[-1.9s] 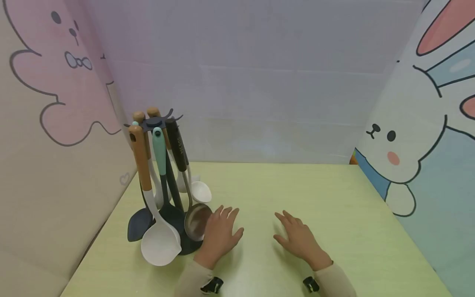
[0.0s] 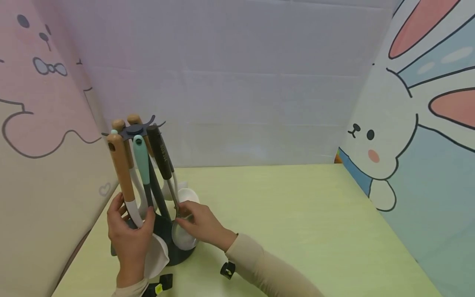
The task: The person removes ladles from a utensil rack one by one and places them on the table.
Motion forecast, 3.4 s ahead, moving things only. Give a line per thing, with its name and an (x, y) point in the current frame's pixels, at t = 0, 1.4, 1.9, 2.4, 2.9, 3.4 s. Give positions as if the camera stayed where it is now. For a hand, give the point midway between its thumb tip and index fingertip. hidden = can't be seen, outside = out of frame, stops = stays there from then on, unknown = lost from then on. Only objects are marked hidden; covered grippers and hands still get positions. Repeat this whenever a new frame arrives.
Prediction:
steel ladle with black handle: (173, 191) (179, 193) (183, 190) (199, 188) (230, 179) (259, 172)
right hand: (175, 215) (181, 218) (185, 217) (198, 212) (227, 202) (256, 192)

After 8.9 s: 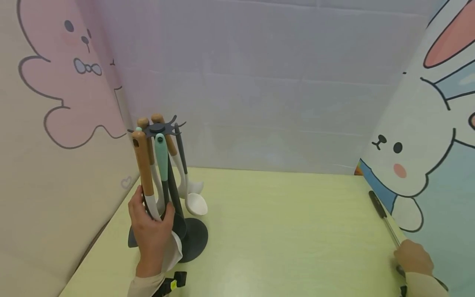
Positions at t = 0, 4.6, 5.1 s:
left hand: (153, 195) (175, 170) (174, 170)

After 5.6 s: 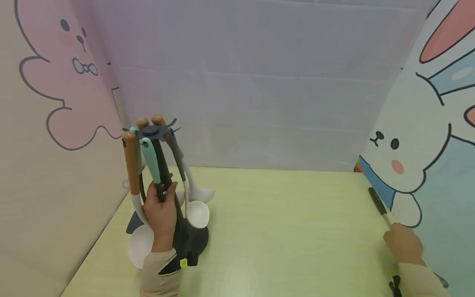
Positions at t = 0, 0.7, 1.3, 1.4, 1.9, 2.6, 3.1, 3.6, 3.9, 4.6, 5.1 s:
white ladle with gray handle: (184, 181) (184, 181) (184, 181) (184, 181) (184, 181) (181, 183) (182, 183) (184, 182) (185, 182) (191, 178) (198, 175)
left hand: (168, 179) (163, 182) (163, 185) stops

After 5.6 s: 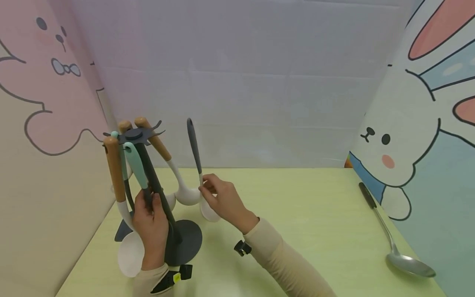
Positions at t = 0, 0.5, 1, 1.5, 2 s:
white ladle with gray handle: (200, 173) (224, 166) (247, 162) (266, 161) (286, 164)
right hand: (199, 186) (222, 178) (244, 173) (264, 172) (286, 175)

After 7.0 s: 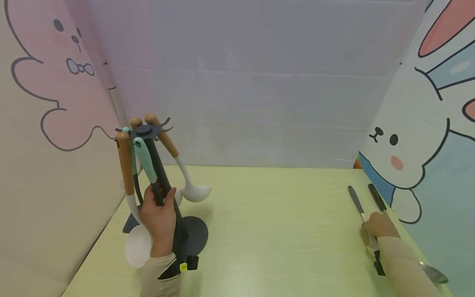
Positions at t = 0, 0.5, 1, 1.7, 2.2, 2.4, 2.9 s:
left hand: (166, 184) (167, 185) (170, 185) (170, 184) (172, 185) stops

